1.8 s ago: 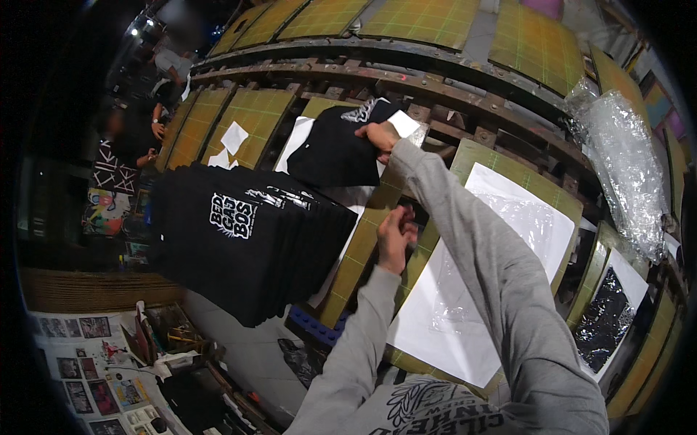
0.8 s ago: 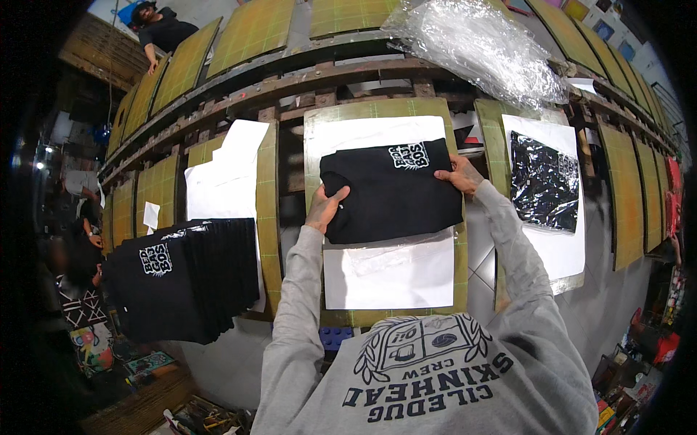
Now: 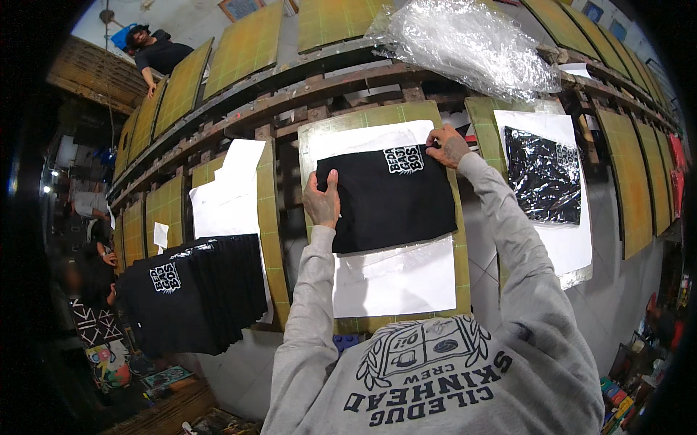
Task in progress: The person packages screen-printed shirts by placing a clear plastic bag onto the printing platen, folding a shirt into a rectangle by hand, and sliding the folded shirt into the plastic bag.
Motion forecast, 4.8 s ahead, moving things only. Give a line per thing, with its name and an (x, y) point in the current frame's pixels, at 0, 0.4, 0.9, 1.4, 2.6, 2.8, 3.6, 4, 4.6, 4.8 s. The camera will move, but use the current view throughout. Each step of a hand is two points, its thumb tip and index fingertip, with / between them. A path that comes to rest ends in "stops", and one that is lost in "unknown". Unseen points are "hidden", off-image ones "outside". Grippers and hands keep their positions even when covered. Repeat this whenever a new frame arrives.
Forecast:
black T-shirt with white logo: (387, 199) (392, 195) (391, 195) (395, 197) (402, 197) (402, 197) (400, 200) (405, 199) (407, 200) (415, 197)
left hand: (336, 170)/(314, 173) (336, 168)/(327, 169) (348, 163)/(338, 167) (347, 174)/(339, 174) (384, 186)/(372, 161) (381, 166)/(374, 140) (386, 174)/(376, 148) (368, 170)/(365, 148) (381, 180)/(384, 149) (359, 185)/(355, 158)
right hand: (429, 153)/(430, 144) (434, 140)/(437, 134) (446, 199)/(457, 199) (445, 207)/(458, 191) (444, 167)/(460, 159) (448, 151)/(447, 135) (437, 157)/(445, 151) (446, 156)/(449, 144) (433, 162)/(429, 149) (450, 159)/(444, 150)

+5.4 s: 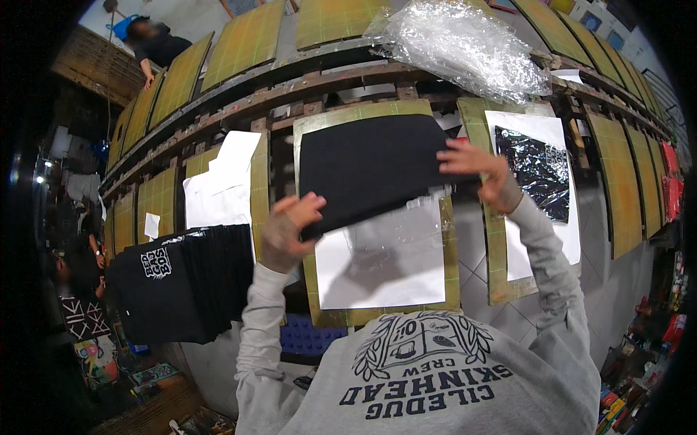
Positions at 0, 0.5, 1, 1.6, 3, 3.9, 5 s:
black T-shirt with white logo: (376, 171) (384, 194) (385, 184) (380, 192) (435, 274) (394, 232) (398, 226)
clear plastic bag: (390, 232) (390, 232) (390, 232) (390, 232) (379, 186) (377, 190) (382, 185)
left hand: (318, 230)/(316, 214) (341, 236)/(332, 214) (332, 180)/(322, 179) (334, 182)/(315, 175) (399, 221)/(398, 218) (345, 228)/(338, 217) (356, 225)/(361, 220)
right hand: (470, 184)/(445, 169) (449, 207)/(445, 197) (435, 169)/(441, 160) (389, 184)/(390, 170) (446, 265)/(437, 236) (398, 232)/(392, 209) (382, 219)/(391, 181)

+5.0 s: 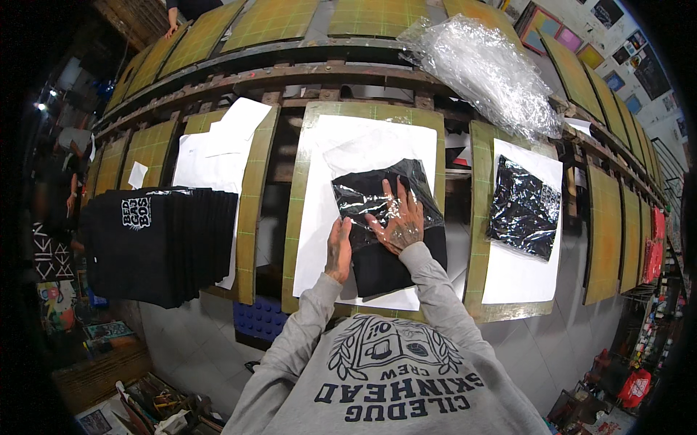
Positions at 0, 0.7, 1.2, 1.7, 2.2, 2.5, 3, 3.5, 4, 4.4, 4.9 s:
black T-shirt with white logo: (387, 228) (380, 221) (373, 198) (367, 186) (359, 171) (360, 174) (360, 181) (360, 181) (360, 181) (361, 181) (362, 196)
clear plastic bag: (381, 185) (374, 189) (370, 185) (363, 176) (357, 170) (360, 174) (358, 185) (360, 183) (359, 181) (361, 182) (361, 197)
left hand: (346, 219)/(350, 215) (350, 227)/(350, 223) (353, 231)/(352, 225) (351, 233)/(355, 227) (350, 234)/(355, 233) (348, 241)/(348, 234) (333, 250)/(335, 252) (336, 251)/(337, 252) (344, 247)/(334, 233) (342, 259)/(342, 249) (314, 248)/(311, 243)
right hand: (372, 218)/(389, 183) (361, 220)/(378, 179) (364, 200)/(382, 165) (355, 171)/(378, 138) (353, 187)/(367, 154) (384, 234)/(392, 199) (403, 249)/(397, 235) (394, 228)/(390, 219) (392, 244)/(384, 229) (431, 233)/(425, 225) (443, 227)/(439, 223)

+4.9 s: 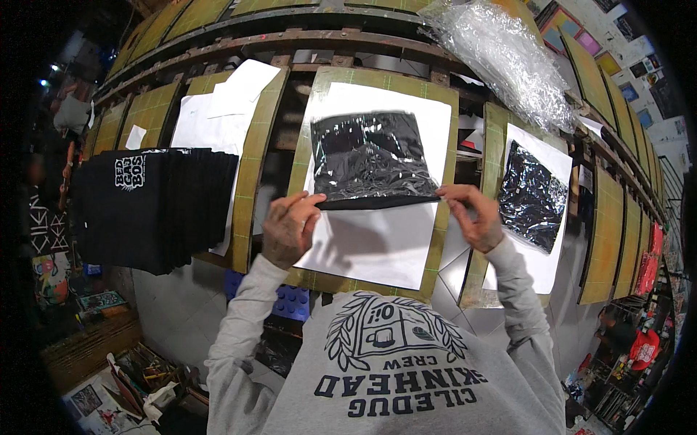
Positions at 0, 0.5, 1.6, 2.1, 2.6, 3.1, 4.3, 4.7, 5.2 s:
black T-shirt with white logo: (372, 161) (375, 151) (374, 162) (373, 162) (372, 162) (371, 164) (382, 218) (375, 212) (375, 212)
clear plastic bag: (372, 161) (380, 149) (373, 163) (373, 163) (371, 163) (371, 165) (383, 220) (375, 212) (375, 213)
left hand: (317, 212)/(314, 206) (285, 49)/(294, 56) (321, 230)/(334, 221) (333, 222)/(332, 215) (337, 219)/(328, 217) (327, 217)/(316, 214) (326, 132)/(317, 107) (368, 196)/(361, 167) (366, 199)/(358, 170)
right hand: (454, 203)/(450, 198) (484, 60)/(476, 64) (436, 227)/(433, 219) (436, 219)/(435, 216) (431, 211)/(438, 212) (432, 211)/(437, 200) (448, 144)/(455, 132) (376, 199)/(383, 167) (374, 203)/(383, 169)

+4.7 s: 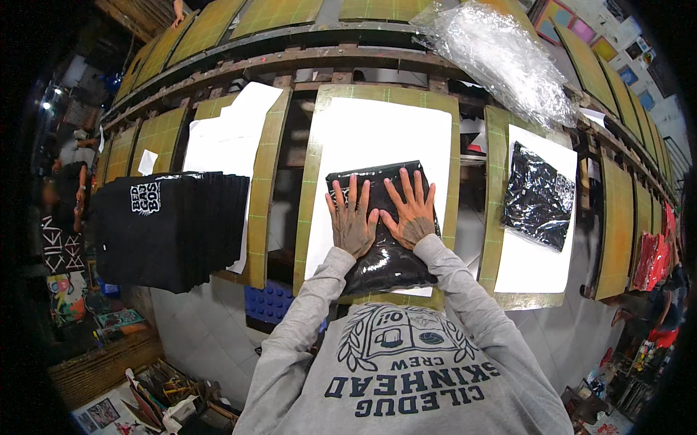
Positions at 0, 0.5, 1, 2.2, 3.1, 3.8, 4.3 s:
black T-shirt with white logo: (383, 226) (383, 226) (383, 236) (541, 203) (536, 201) stops
clear plastic bag: (383, 226) (383, 226) (383, 236) (541, 203) (536, 201) stops
left hand: (376, 210)/(367, 183) (374, 214)/(365, 186) (349, 248)/(336, 235) (514, 185)/(517, 160) (520, 178)/(507, 148) (531, 197)/(533, 168) (471, 201)/(464, 166)
right hand: (384, 213)/(388, 181) (382, 217)/(389, 183) (412, 244)/(425, 230) (530, 228)/(522, 229) (562, 204)/(570, 200) (538, 189)/(552, 172) (543, 186)/(551, 170)

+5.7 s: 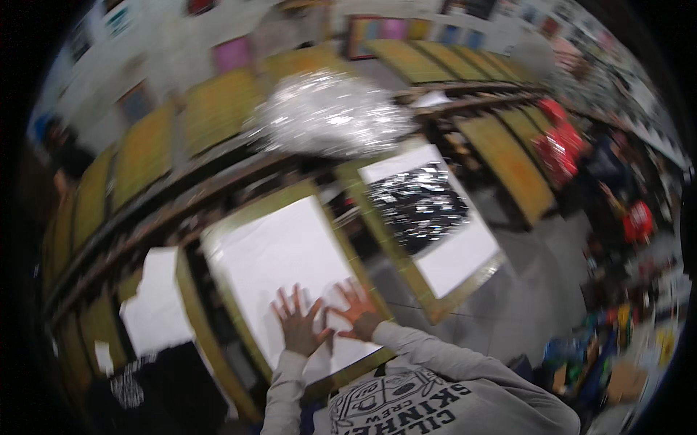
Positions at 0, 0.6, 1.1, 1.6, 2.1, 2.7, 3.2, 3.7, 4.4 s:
left hand: (332, 331)/(320, 300) (329, 318)/(308, 285) (308, 323)/(274, 302) (308, 323)/(275, 304) (306, 327)/(274, 307) (299, 326)/(270, 305) stops
right hand: (339, 333)/(329, 307) (421, 277)/(422, 259) (436, 222)/(440, 206) (423, 189)/(432, 180) (427, 198)/(437, 191) (420, 229)/(433, 213) (420, 227)/(432, 212) (420, 226)/(433, 212) (439, 245)/(449, 235)

